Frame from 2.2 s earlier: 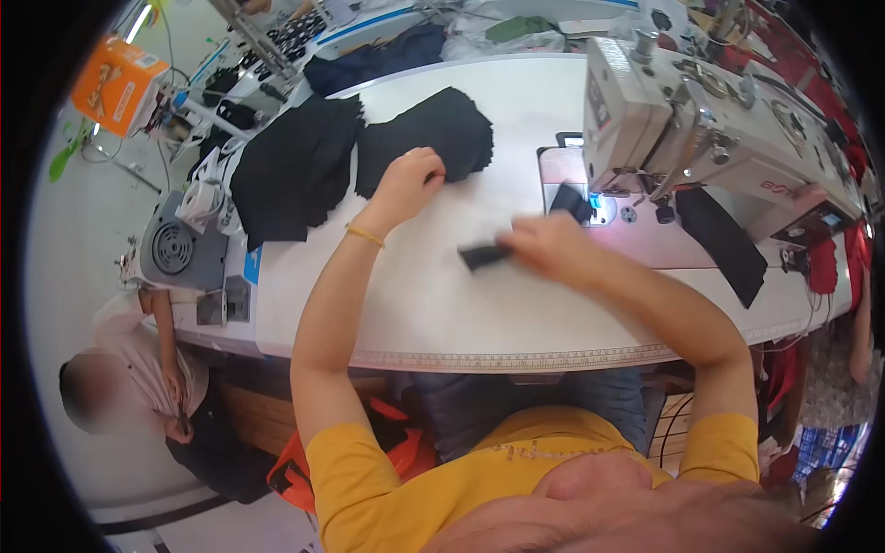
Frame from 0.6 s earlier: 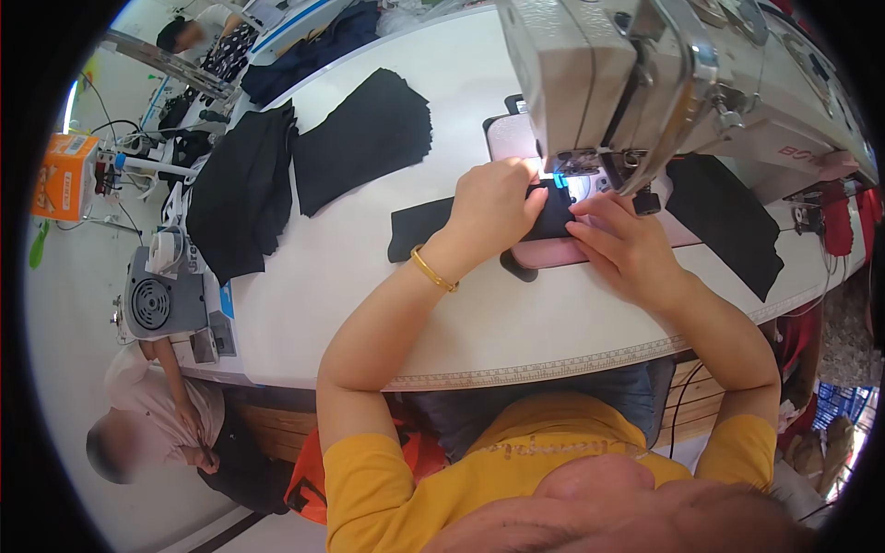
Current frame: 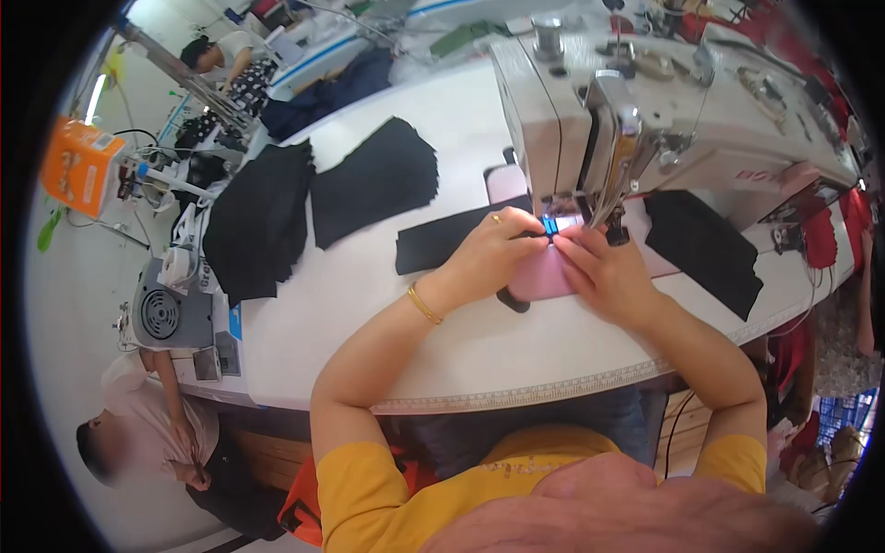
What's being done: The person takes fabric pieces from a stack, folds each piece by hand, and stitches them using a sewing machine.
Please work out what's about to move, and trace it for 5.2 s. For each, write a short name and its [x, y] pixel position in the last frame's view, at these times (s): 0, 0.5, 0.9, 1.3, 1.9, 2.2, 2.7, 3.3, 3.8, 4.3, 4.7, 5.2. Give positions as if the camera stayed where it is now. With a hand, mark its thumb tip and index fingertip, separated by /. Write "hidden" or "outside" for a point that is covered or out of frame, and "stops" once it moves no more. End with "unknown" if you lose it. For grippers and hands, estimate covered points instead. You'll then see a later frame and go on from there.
black fabric piece: [463, 236] [471, 218] [472, 316] [481, 257] [480, 261] [479, 262] [479, 260] [466, 233] [481, 248] [699, 233] [706, 248] [706, 248]
black fabric piece: [378, 181] [378, 181] [378, 181] [378, 181] [378, 181] [378, 181] [378, 181] [378, 181] [372, 173] [485, 254] [485, 249] [474, 273]
left hand: [520, 250]/[547, 243] [431, 243]/[459, 231] [484, 367]/[474, 312] [529, 274]/[543, 257] [527, 268]/[540, 259] [529, 273]/[540, 260] [529, 274]/[543, 255] [506, 246]/[525, 233] [398, 198]/[395, 194] [506, 301]/[525, 293] [506, 270]/[514, 259] [519, 257]/[517, 244]
right hand: [572, 270]/[562, 244] [571, 270]/[563, 251] [572, 275]/[566, 261] [586, 265]/[576, 253] [575, 279]/[567, 263] [581, 286]/[568, 272] [582, 283]/[568, 265] [578, 283]/[563, 260] [467, 275]/[441, 261] [700, 253]/[695, 224] [547, 307]/[524, 263] [562, 297]/[540, 277]

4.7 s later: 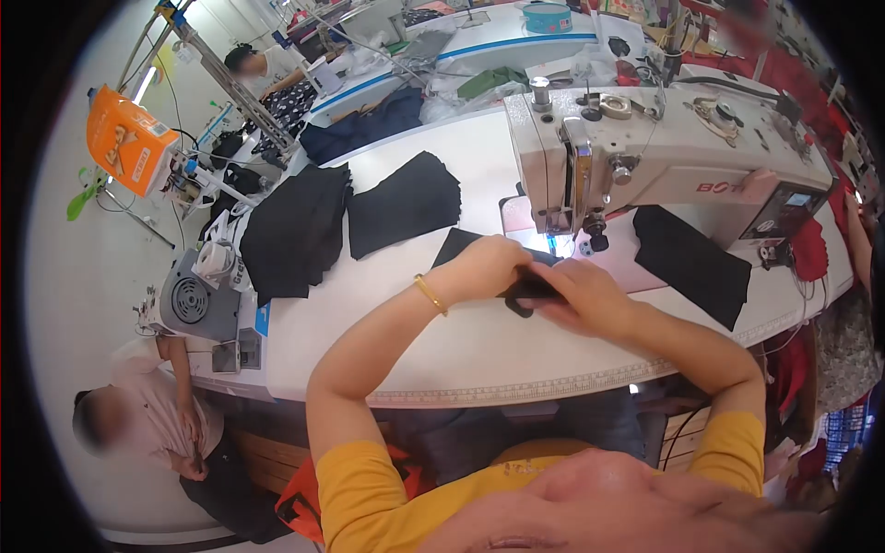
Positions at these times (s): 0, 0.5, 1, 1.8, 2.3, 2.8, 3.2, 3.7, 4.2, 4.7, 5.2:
black fabric piece: [498, 265] [488, 283] [491, 280] [488, 268] [478, 245] [482, 241] [506, 320] [497, 294] [500, 270] [499, 281] [502, 280]
left hand: [514, 281]/[521, 273] [525, 271]/[524, 260] [534, 267]/[526, 257] [535, 290]/[545, 281] [520, 243]/[535, 231] [525, 226]/[525, 218] [478, 264]/[471, 263] [516, 289]/[522, 266] [536, 290]/[539, 271] [543, 298]/[542, 290] [543, 299]/[542, 295]
right hand: [549, 315]/[529, 274] [561, 305]/[541, 285] [572, 310]/[557, 292] [566, 300]/[558, 281] [563, 288]/[557, 269] [564, 285]/[558, 272] [533, 356]/[525, 318] [572, 287]/[559, 272] [580, 289]/[572, 276] stops

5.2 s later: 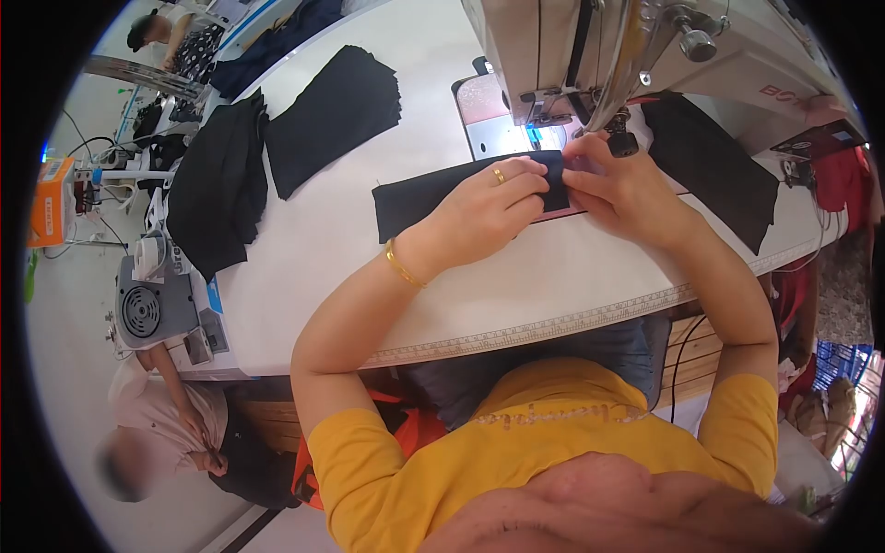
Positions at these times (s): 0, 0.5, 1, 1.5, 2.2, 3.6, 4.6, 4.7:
black fabric piece: [470, 194] [455, 188] [449, 184] [432, 162] [725, 162] [715, 167] stops
black fabric piece: [333, 119] [333, 119] [333, 119] [333, 119] [379, 149] [446, 209] [459, 200] [459, 188]
black fabric piece: hidden hidden hidden hidden hidden [305, 48] [397, 92] [397, 92]
left hand: [529, 212]/[528, 208] [522, 201]/[523, 194] [517, 200]/[532, 190] [399, 116]/[394, 99] [434, 180]/[435, 175] [338, 101]/[332, 85] [513, 226]/[506, 217] [504, 167]/[494, 163]
right hand: [579, 191]/[568, 178] [581, 204]/[560, 187] [578, 194]/[553, 180] [491, 235]/[441, 211] [709, 191]/[703, 154] [542, 239]/[532, 221] [565, 237]/[542, 186] [566, 229]/[543, 175]

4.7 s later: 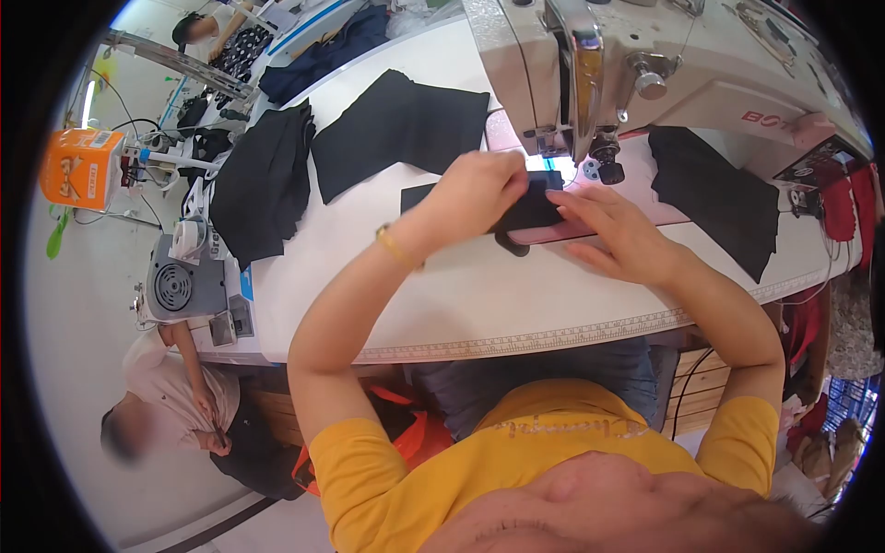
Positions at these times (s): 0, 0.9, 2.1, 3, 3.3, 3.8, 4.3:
black fabric piece: [481, 207] [479, 202] [453, 184] [489, 225] [484, 220] [488, 228] [477, 212]
left hand: [520, 192]/[511, 187] [532, 178]/[518, 172] [503, 164]/[506, 159] [540, 219]/[545, 202] [537, 218]/[537, 208] [537, 239]/[532, 230] [529, 210]/[540, 199]
right hand: [572, 250]/[553, 200] [574, 229]/[560, 211] [583, 227]/[568, 199] [611, 212]/[591, 198] [586, 224]/[572, 209] [585, 223]/[570, 206] [586, 231]/[564, 211]

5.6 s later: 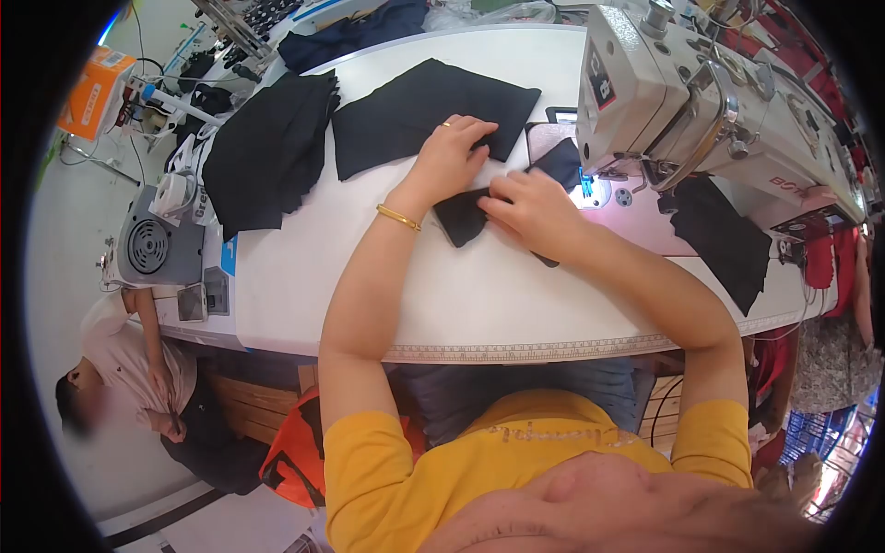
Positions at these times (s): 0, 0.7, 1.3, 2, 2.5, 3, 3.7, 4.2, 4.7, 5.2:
black fabric piece: [509, 194] [724, 238] stops
black fabric piece: [473, 113] [529, 222] [521, 232] [525, 208] [522, 212] [522, 209] [513, 184] [504, 178] [600, 225] [516, 227]
left hand: [484, 150]/[493, 130] [536, 247]/[551, 221] [548, 276]/[545, 272] [565, 213]/[557, 199] [573, 208]/[553, 204] [574, 197]/[548, 202] [570, 207]/[573, 205] [558, 180]/[569, 170] [588, 231]/[588, 219] [457, 193]/[456, 183]
right hand: [499, 222]/[483, 207] [641, 266]/[632, 241] [584, 279]/[576, 234] [595, 255]/[589, 236] [598, 257]/[595, 241] [598, 249]/[595, 231] [597, 238]/[593, 212] [600, 240]/[596, 219] [577, 293]/[579, 228] [601, 233]/[594, 201]

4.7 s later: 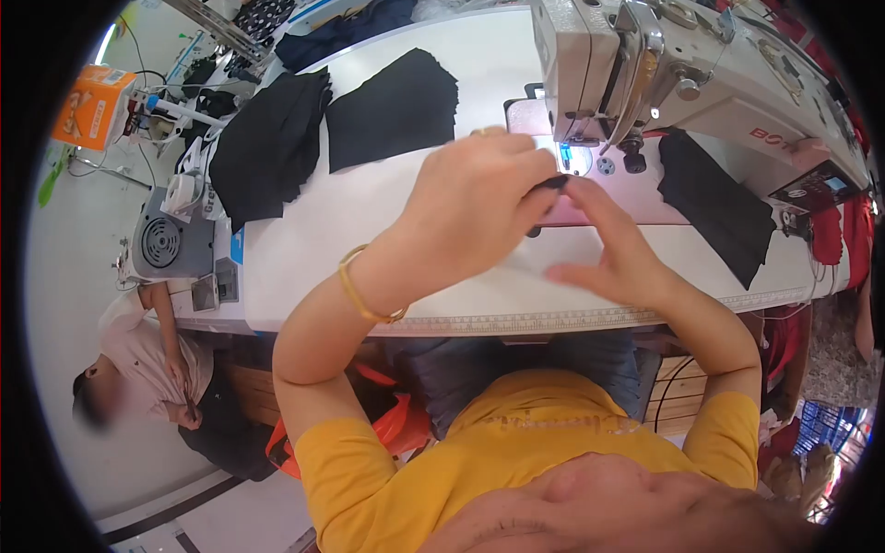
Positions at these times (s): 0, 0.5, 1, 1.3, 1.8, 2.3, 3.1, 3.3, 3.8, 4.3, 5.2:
black fabric piece: [550, 184] [493, 199] [498, 185] [497, 187] [496, 189] [496, 191] [494, 187] [494, 185] [493, 182] [481, 157] [721, 200]
black fabric piece: [396, 112] [396, 112] [396, 112] [396, 112] [396, 112] [396, 112] [396, 112] [396, 112] [396, 112] [396, 112] [488, 187]
left hand: [543, 192]/[541, 180] [437, 171]/[435, 162] [546, 191]/[546, 183] [549, 195]/[546, 188] [546, 204]/[550, 197] [544, 208]/[549, 199] [544, 201]/[564, 188] [548, 197]/[563, 186] [536, 203]/[557, 191] [523, 171]/[541, 158] [505, 205]/[521, 200]
right hand: [549, 259]/[544, 193] [582, 203]/[572, 171] [602, 195]/[586, 180] [597, 195]/[582, 179] [593, 208]/[585, 193] [597, 213]/[586, 194] [594, 228]/[581, 207] [595, 226]/[579, 202] [593, 215]/[578, 196] [594, 208]/[576, 181] [735, 222]/[735, 176]

